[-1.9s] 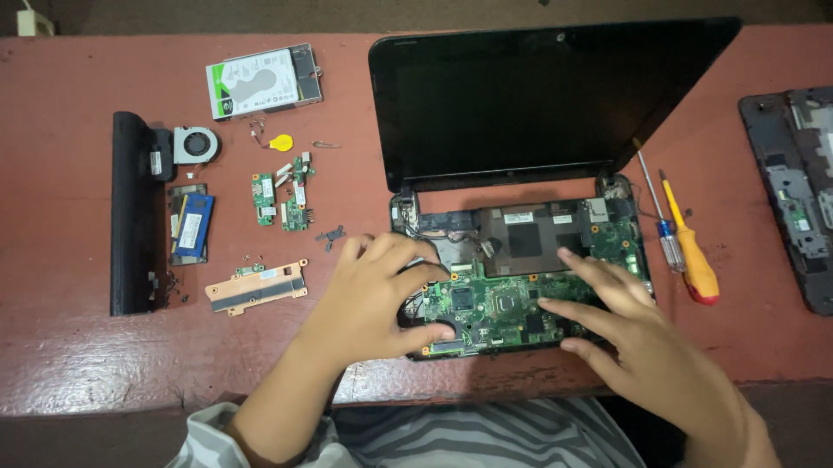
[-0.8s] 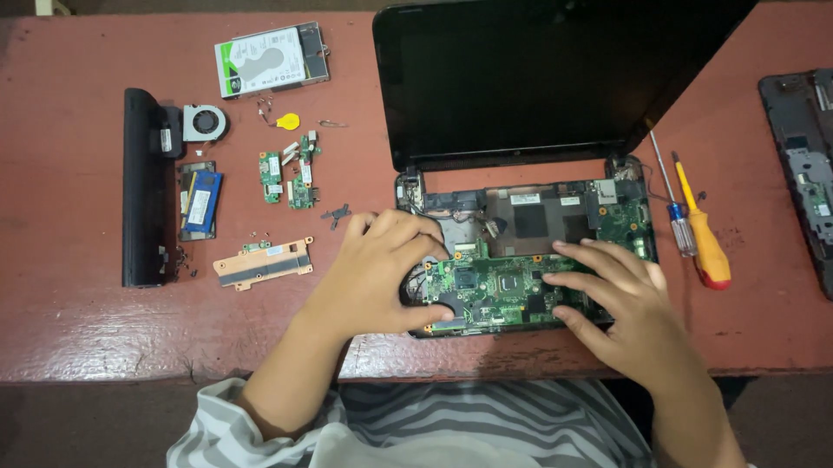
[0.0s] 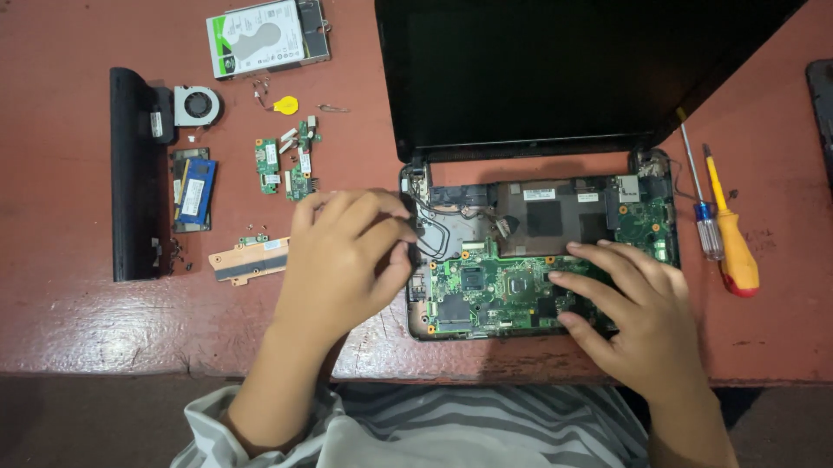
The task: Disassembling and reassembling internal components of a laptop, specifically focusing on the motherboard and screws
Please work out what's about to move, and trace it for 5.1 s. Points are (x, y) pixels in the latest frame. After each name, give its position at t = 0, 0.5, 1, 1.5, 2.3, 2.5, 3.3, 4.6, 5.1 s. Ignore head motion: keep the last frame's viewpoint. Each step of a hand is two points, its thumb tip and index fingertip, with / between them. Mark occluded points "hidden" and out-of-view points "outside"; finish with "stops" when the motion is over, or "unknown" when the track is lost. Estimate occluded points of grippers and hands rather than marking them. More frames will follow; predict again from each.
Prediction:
left hand: (400, 244)/(410, 241) (422, 295)/(429, 274) (446, 305)/(429, 267) (445, 368)/(430, 263) (454, 352)/(427, 274) (455, 355)/(429, 270) (455, 357)/(433, 267) (449, 352)/(430, 270) (449, 349)/(429, 266)
right hand: (562, 310)/(555, 278) (564, 305)/(554, 277) (567, 300)/(554, 281) (561, 306)/(578, 262) (658, 274)/(662, 252) (654, 272)/(645, 254) (652, 252)/(651, 210) (686, 294)/(679, 259) (681, 292)/(656, 274)

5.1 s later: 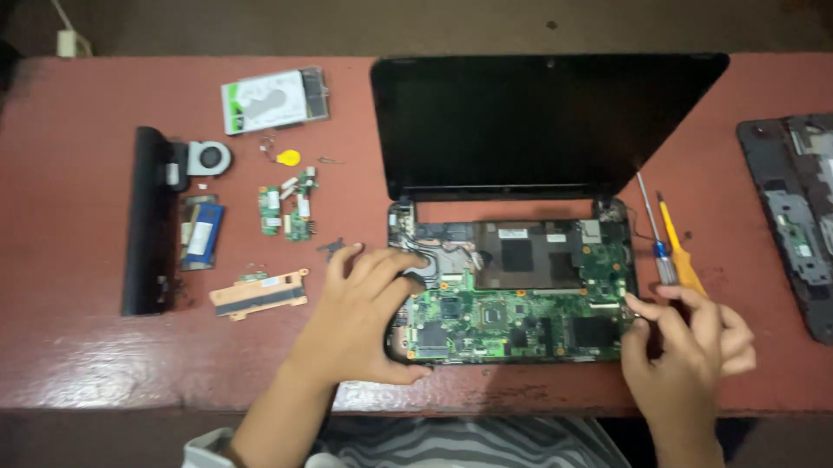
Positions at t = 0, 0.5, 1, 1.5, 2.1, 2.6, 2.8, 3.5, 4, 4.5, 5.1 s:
copper and black heatsink plate: (259, 295) (259, 295) (259, 295) (259, 295) (259, 295) (259, 295) (259, 295) (259, 295) (259, 295) (266, 289) (288, 319)
left hand: (435, 374)/(417, 296) (437, 376)/(415, 301) (437, 377)/(418, 293) (421, 345)/(414, 295) (420, 333)/(419, 290) (435, 320)/(424, 280) (434, 321)/(423, 281) (303, 244)/(306, 237) (275, 270)/(264, 255) (260, 315)/(235, 286) (275, 351)/(251, 333)
right hand: (650, 323)/(626, 305) (647, 328)/(635, 304) (653, 327)/(640, 305) (657, 319)/(645, 298) (660, 323)/(651, 296) (656, 320)/(644, 287) (650, 322)/(641, 286) (654, 322)/(653, 283) stops

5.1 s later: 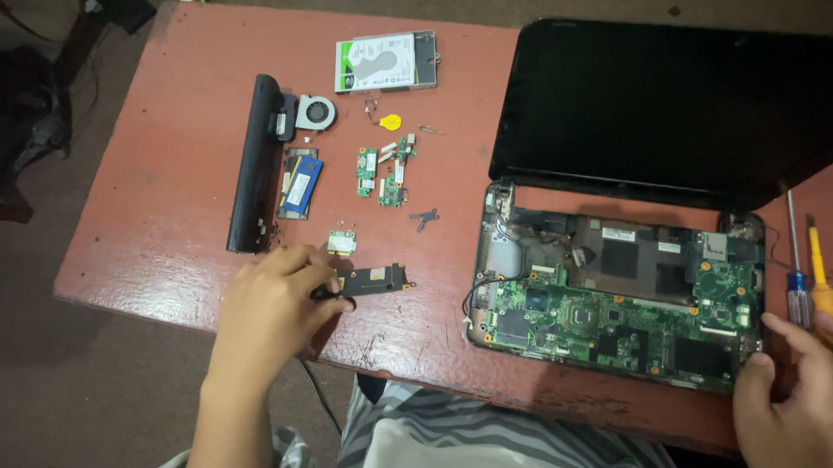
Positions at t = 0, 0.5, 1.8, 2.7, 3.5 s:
left hand: (346, 311)/(328, 289) (339, 304)/(330, 276) (328, 306)/(335, 286) stops

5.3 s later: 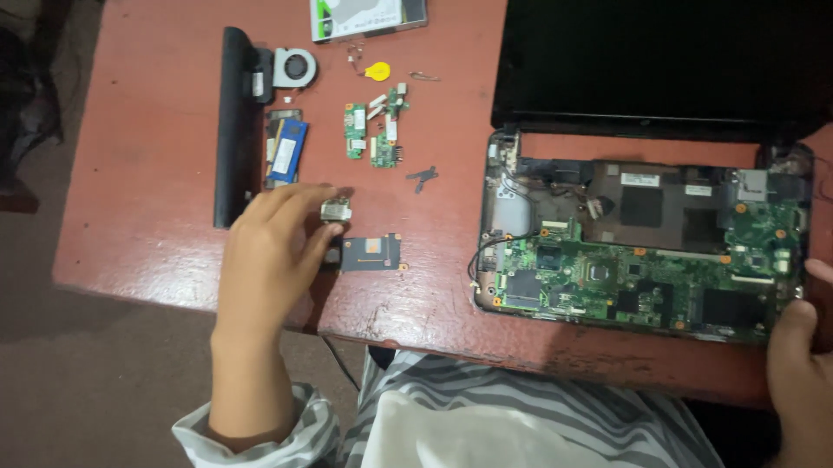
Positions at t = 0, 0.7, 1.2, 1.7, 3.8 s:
left hand: (331, 225)/(334, 193) (355, 253)/(343, 235) (397, 274)/(405, 251) (403, 280)/(415, 239) (322, 223)/(326, 198)

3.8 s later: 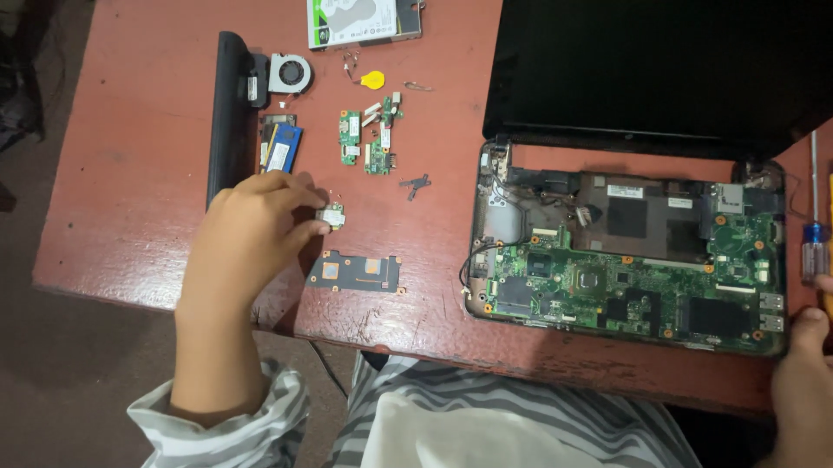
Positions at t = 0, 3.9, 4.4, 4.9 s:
small Wi-Fi card with white label: (331, 217) (520, 289) (521, 300) (521, 302)
left hand: (313, 231)/(318, 206) (529, 312)/(513, 279) (532, 324)/(521, 278) (540, 336)/(529, 274)

